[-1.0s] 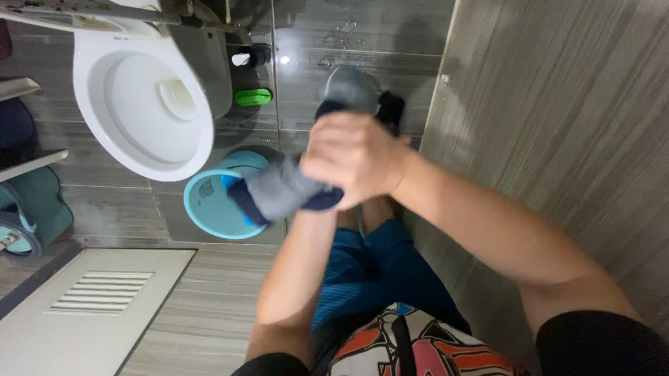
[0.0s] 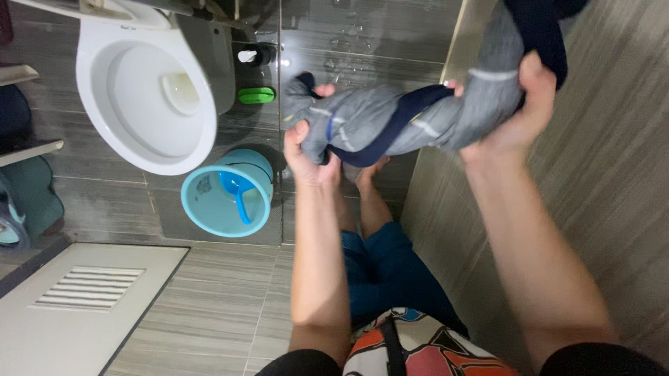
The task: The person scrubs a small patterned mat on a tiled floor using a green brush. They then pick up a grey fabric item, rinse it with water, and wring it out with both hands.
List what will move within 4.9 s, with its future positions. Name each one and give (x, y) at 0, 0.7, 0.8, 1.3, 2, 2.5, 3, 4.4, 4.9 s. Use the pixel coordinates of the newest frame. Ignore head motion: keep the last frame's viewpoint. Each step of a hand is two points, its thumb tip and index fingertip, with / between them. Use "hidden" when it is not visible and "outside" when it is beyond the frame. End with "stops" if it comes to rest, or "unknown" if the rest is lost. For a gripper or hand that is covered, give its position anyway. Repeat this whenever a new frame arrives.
navy patterned mat with grey backing: (423, 115) (388, 115) (383, 117) (385, 121) (382, 127) (383, 132) (381, 132) (137, 284) (123, 316)
left hand: (298, 123)/(309, 79) (478, 219)/(487, 206) (477, 213)/(478, 202) (463, 193)/(468, 182) (466, 185)/(482, 168) (455, 196)/(458, 188) (454, 183)/(455, 170) (232, 267)/(128, 334) (133, 358)/(103, 366)
right hand: (528, 67)/(488, 62) (342, 63)/(341, 48) (333, 80)/(342, 65) (340, 101)/(361, 75) (339, 110)/(360, 71) (342, 115)/(360, 73) (344, 111)/(360, 83) (92, 292)/(83, 265) (110, 287)/(83, 277)

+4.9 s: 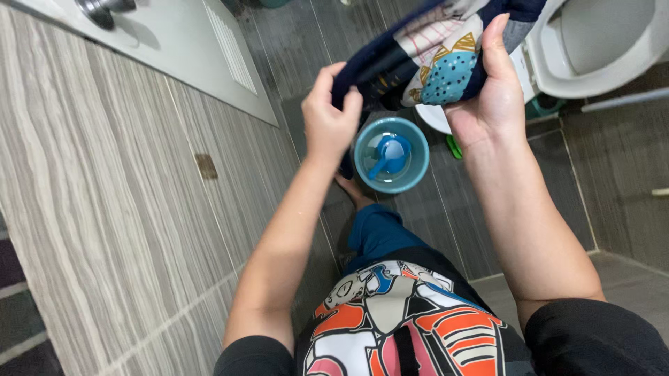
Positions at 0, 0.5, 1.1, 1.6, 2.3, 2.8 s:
navy patterned mat with grey backing: (423, 57) (386, 84) (335, 116) (325, 97) (330, 44) (319, 57)
left hand: (354, 88)/(346, 68) (309, 85)/(317, 75) (243, 86)/(252, 82) (242, 96)/(247, 103) (253, 65)/(257, 71) (292, 119)/(281, 104)
right hand: (509, 22)/(461, 16) (418, 136)/(432, 84) (398, 116)/(390, 103) (384, 89)/(400, 87) (411, 52)/(425, 53) (351, 101)/(359, 69)

